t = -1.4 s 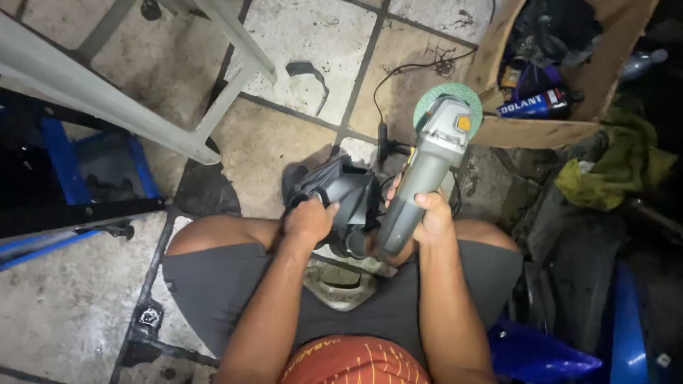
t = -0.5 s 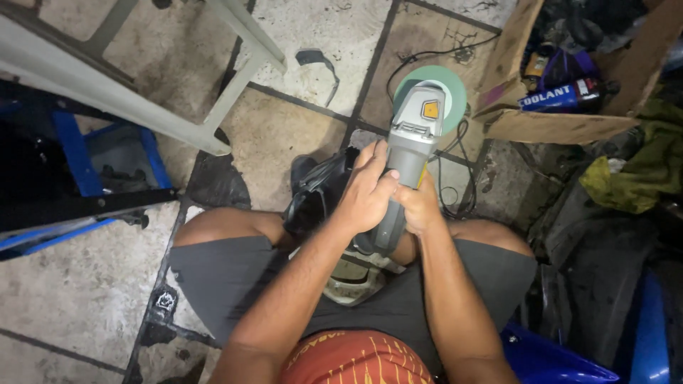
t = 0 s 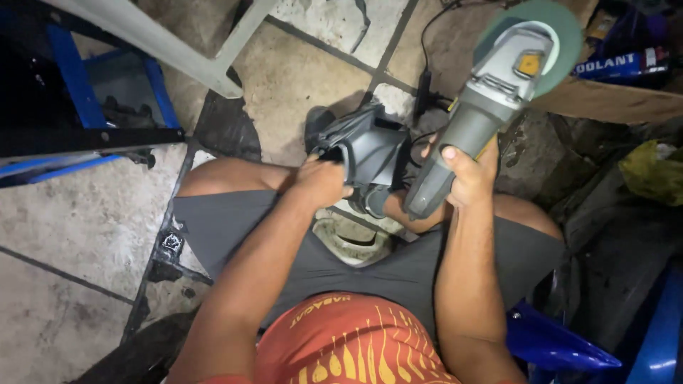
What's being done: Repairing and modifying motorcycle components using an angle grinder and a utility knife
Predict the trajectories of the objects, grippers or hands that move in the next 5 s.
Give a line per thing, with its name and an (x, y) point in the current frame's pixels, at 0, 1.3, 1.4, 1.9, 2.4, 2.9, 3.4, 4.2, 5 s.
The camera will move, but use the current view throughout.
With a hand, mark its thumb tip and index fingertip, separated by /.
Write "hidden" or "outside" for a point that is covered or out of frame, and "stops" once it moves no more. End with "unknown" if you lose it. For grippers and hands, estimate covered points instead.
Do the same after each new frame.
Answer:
grey angle grinder with green disc: (486, 107) (408, 133) (407, 132) (400, 135) (394, 135) (395, 138) (397, 138) (395, 136) (395, 132)
black plastic motorcycle cowl: (360, 149) (321, 61) (323, 55) (327, 65) (326, 66) (322, 64) stops
left hand: (357, 189)/(337, 178) (350, 97)/(342, 105) (347, 99)/(340, 102) (351, 111)/(346, 113) (353, 111)/(350, 110) (344, 118)/(347, 111) (346, 119)/(350, 112) (343, 118)/(351, 113) (338, 117)/(351, 113)
right hand: (438, 146)/(455, 124) (392, 170)/(412, 138) (390, 169)/(410, 138) (385, 169)/(404, 144) (378, 168)/(399, 147) (381, 170)/(401, 149) (382, 171)/(402, 148) (380, 168)/(399, 142) (381, 163)/(398, 140)

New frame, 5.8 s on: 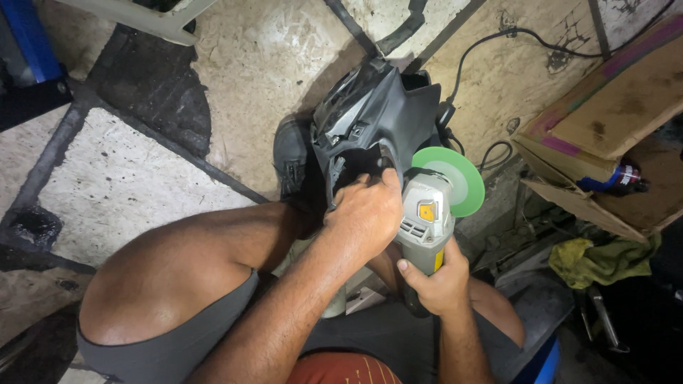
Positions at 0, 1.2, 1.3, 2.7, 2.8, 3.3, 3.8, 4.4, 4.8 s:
grey angle grinder with green disc: (427, 222) (428, 219) (429, 219) (436, 223) (435, 223) (436, 220) (436, 216) stops
left hand: (374, 205)/(386, 194) (379, 210)/(386, 195) (380, 210)/(386, 195) (382, 215)/(389, 199) (380, 215)/(388, 203) (380, 220)/(388, 206) (380, 220)/(388, 207) (385, 216)/(390, 206) (382, 222)/(389, 210)

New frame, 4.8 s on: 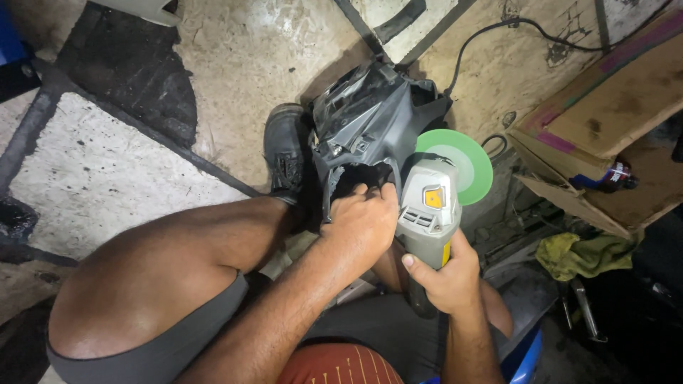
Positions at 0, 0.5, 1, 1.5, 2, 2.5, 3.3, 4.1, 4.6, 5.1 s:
grey angle grinder with green disc: (432, 210) (432, 210) (432, 209) (435, 205) (436, 202) (436, 199) (437, 197) (437, 193) (597, 273) (618, 329)
left hand: (375, 219)/(383, 207) (370, 225)/(382, 210) (375, 221)/(383, 210) (388, 213)/(387, 206) (390, 214)/(388, 207) (392, 211)/(388, 207) (395, 208)/(387, 209) (389, 213)/(384, 213) (373, 214)/(367, 197) (371, 216)/(345, 199)
right hand: (408, 256)/(429, 222) (409, 257)/(429, 224) (410, 256)/(429, 222) (412, 255)/(432, 226) (411, 250)/(433, 221) (412, 249)/(434, 221) (412, 247)/(431, 222) (412, 242)/(429, 217) (532, 314)/(529, 280) (548, 351)/(554, 323)

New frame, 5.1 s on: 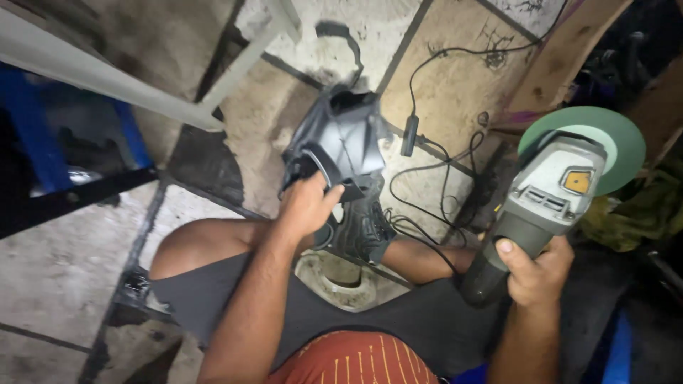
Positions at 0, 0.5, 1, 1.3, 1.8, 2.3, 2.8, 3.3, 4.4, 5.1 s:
grey angle grinder with green disc: (546, 199) (621, 255) (624, 257) (587, 228) (546, 199) (518, 192) (547, 207) (547, 203) (502, 216) (516, 208)
black plastic motorcycle cowl: (339, 144) (357, 135) (340, 146) (334, 156) (290, 153) (318, 159) (327, 123) (376, 108) (283, 125) (286, 108)
left hand: (342, 189)/(325, 186) (358, 224)/(329, 243) (345, 199)/(333, 204) (351, 251)/(338, 237) (242, 113)/(250, 122) (293, 125)/(283, 135) (351, 147)/(344, 135) (397, 96)/(345, 84) (218, 151)/(254, 157) (256, 63)/(260, 86)
right hand: (500, 239)/(505, 221) (569, 287)/(578, 249) (571, 292)/(575, 235) (544, 263)/(536, 223) (524, 236)/(524, 242) (514, 216)/(519, 185) (523, 241)/(524, 208) (514, 237)/(529, 205) (450, 260)/(472, 217) (478, 249)/(493, 208)

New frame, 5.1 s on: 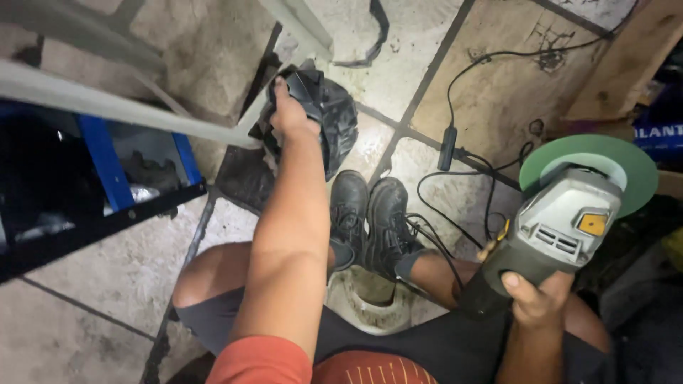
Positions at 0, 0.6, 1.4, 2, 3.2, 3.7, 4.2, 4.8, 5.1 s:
grey angle grinder with green disc: (557, 229) (534, 241) (492, 201) (445, 194) (419, 196) stops
black plastic motorcycle cowl: (312, 119) (346, 161) (340, 147) (353, 137) (354, 133) stops
left hand: (278, 79)/(287, 100) (279, 148)/(307, 156) (313, 148)/(300, 140) (341, 139)/(309, 134) (339, 132)/(309, 130) stops
right hand: (507, 275)/(530, 227) (483, 284)/(503, 252) (445, 247)/(465, 218) (429, 233)/(450, 205) (407, 229)/(425, 203) stops

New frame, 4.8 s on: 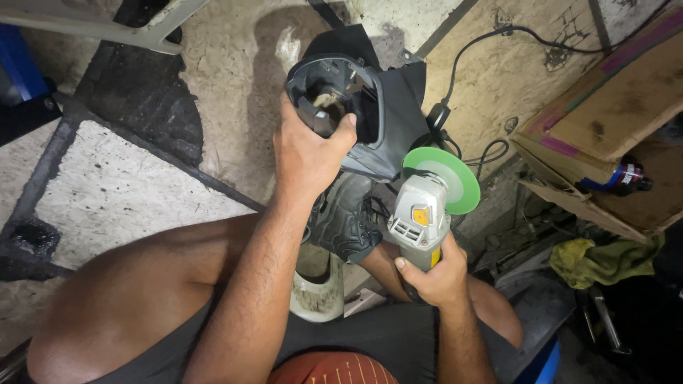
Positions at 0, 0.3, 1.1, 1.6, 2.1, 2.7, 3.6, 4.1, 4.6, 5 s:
grey angle grinder with green disc: (423, 221) (422, 221) (421, 218) (423, 215) (419, 213) (422, 210) (426, 209) stops
black plastic motorcycle cowl: (359, 106) (357, 105) (362, 108) (367, 110) (366, 110) (367, 114) (374, 121) (379, 125) stops
left hand: (352, 118)/(292, 88) (354, 117)/(296, 89) (355, 122)/(299, 89) (362, 127)/(307, 93) (360, 131)/(302, 98) (364, 142)/(306, 99) (374, 157)/(320, 106) (376, 162)/(326, 110) (375, 168)/(327, 112) (373, 169)/(324, 112)

